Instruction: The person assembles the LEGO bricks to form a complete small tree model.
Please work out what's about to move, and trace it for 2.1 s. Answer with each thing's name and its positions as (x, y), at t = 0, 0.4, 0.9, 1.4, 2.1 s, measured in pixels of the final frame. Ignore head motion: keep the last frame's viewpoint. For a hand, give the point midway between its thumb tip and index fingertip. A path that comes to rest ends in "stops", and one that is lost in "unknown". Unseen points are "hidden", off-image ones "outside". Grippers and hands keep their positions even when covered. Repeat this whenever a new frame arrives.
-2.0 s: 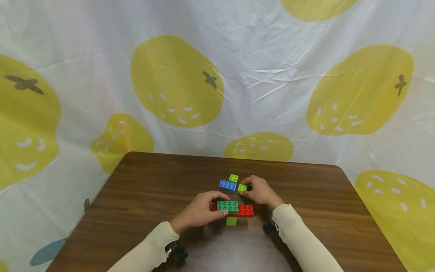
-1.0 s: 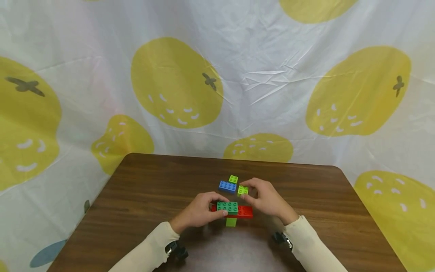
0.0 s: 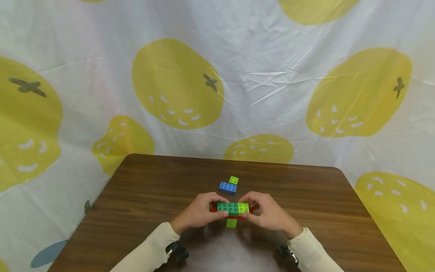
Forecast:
right hand: (241, 206) (241, 206) (241, 207) (241, 199) (236, 183)

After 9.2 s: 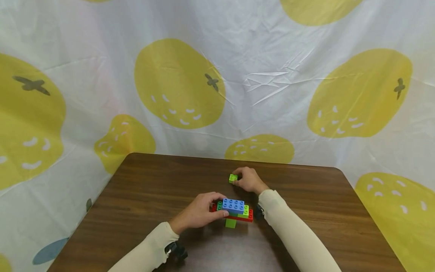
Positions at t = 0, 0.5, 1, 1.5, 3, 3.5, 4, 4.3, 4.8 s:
small lime green LEGO brick: (233, 178) (235, 176) (234, 176) (235, 185) (234, 201) stops
right hand: (234, 175) (235, 173) (235, 173) (235, 183) (233, 199) (234, 200) (233, 199) (239, 200) (242, 206)

